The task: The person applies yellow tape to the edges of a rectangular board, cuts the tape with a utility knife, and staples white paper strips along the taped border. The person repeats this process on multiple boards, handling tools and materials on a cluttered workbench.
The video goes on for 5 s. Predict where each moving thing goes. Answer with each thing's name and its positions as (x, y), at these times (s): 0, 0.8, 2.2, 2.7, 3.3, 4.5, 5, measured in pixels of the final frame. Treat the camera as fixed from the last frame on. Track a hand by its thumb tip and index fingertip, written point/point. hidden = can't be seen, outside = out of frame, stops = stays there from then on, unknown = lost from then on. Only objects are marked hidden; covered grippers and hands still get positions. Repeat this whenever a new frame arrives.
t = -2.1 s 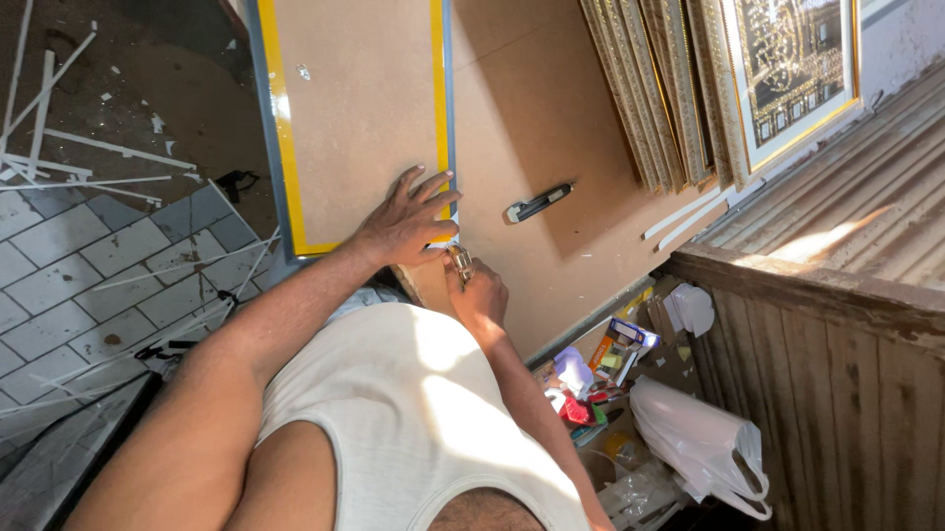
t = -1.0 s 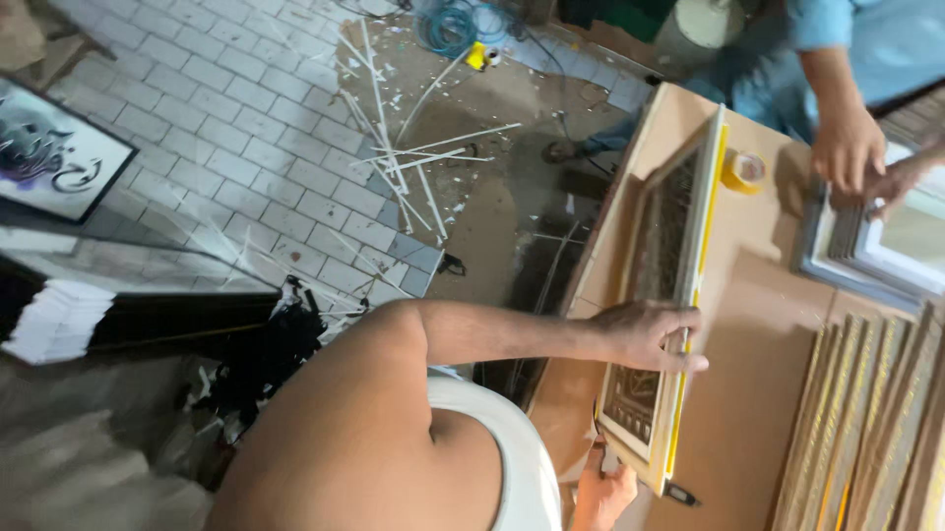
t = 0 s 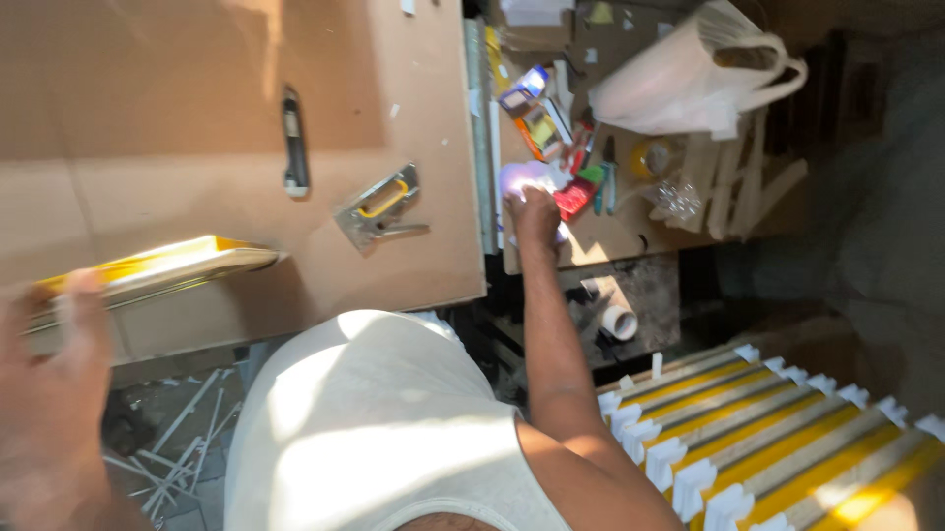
picture frame with yellow-taped backing: (103, 283) outside outside outside outside (1, 337) (15, 329)
metal staple gun: (381, 209) (381, 209) (381, 209) (381, 209) (381, 209) (377, 218) (342, 269)
white paper corner piece: hidden (514, 184) (214, 223) (218, 267) (228, 300) (278, 254) (282, 256)
left hand: (133, 297)/(65, 304) (203, 286)/(161, 271) (181, 257)/(154, 239) (210, 303)/(185, 270) outside (280, 275)/(270, 254) (283, 276)/(272, 251)
right hand: (498, 189)/(520, 188) (507, 183)/(510, 187) (259, 232)/(274, 211) (219, 284)/(242, 247) (253, 309)/(255, 299) (363, 265)/(370, 210) (335, 279)/(359, 267)

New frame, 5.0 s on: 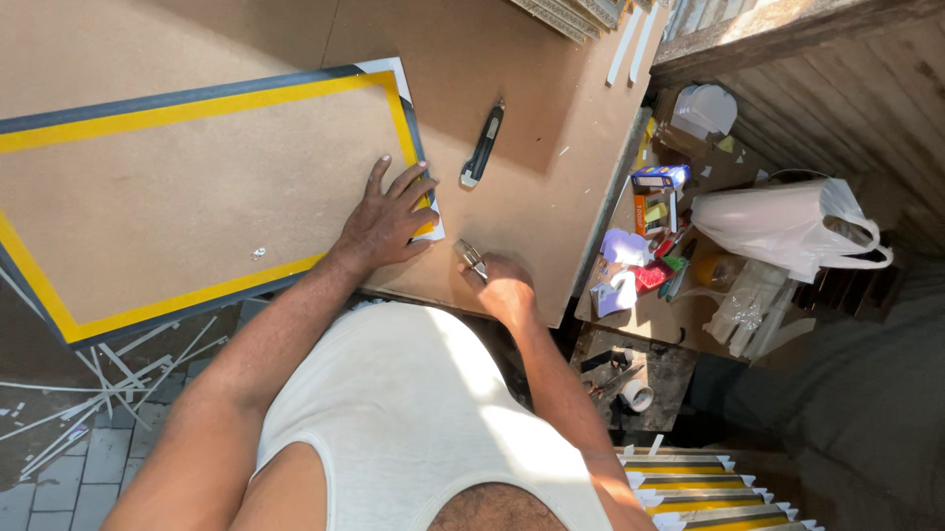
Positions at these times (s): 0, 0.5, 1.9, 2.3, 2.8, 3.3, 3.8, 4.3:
picture frame with yellow-taped backing: (207, 199) (206, 194) (368, 418) (244, 178) (507, 301) (422, 363) (529, 407) (481, 394)
metal staple gun: (474, 263) (445, 245) (558, 272) stops
white paper corner piece: hidden hidden hidden hidden (647, 237) (642, 178) (616, 199) (646, 245)
left hand: (427, 248)/(429, 223) (427, 244)/(426, 217) (388, 470)/(415, 477) (206, 221)/(183, 189) (562, 246)/(536, 217) (595, 289)/(605, 229) (644, 275)/(792, 181) (619, 292)/(670, 259)
right hand: (464, 268)/(481, 265) (432, 249)/(448, 249) (438, 214)/(446, 177) (610, 235)/(637, 242) (643, 238)/(652, 234) (673, 195)/(669, 196) (590, 194)/(644, 162) (627, 230)/(713, 211)

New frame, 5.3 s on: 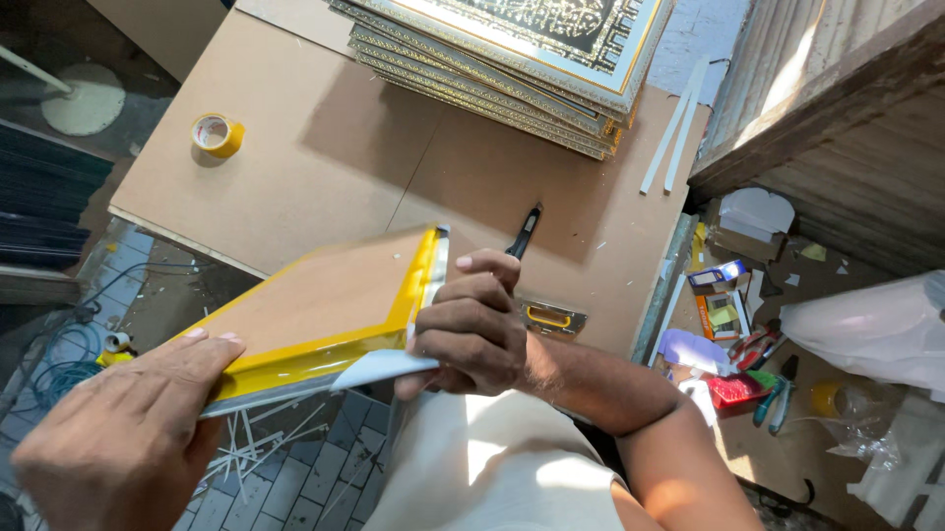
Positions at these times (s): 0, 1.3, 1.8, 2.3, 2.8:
picture frame with yellow-taped backing: (317, 317) (353, 260) (361, 262) (358, 257) (355, 239)
metal staple gun: (549, 317) (533, 336) (494, 333) (502, 340) (556, 317)
white paper corner piece: (384, 367) (475, 322) (473, 320) (474, 321) (482, 317)
left hand: (206, 391)/(225, 339) (475, 341)/(469, 321) (476, 339)/(471, 320) (467, 332)/(453, 300) (340, 296)/(357, 300)
right hand: (399, 403)/(422, 348) (527, 355)/(538, 337) (488, 345)/(509, 342) (497, 348)/(519, 336) (476, 336)/(487, 301)

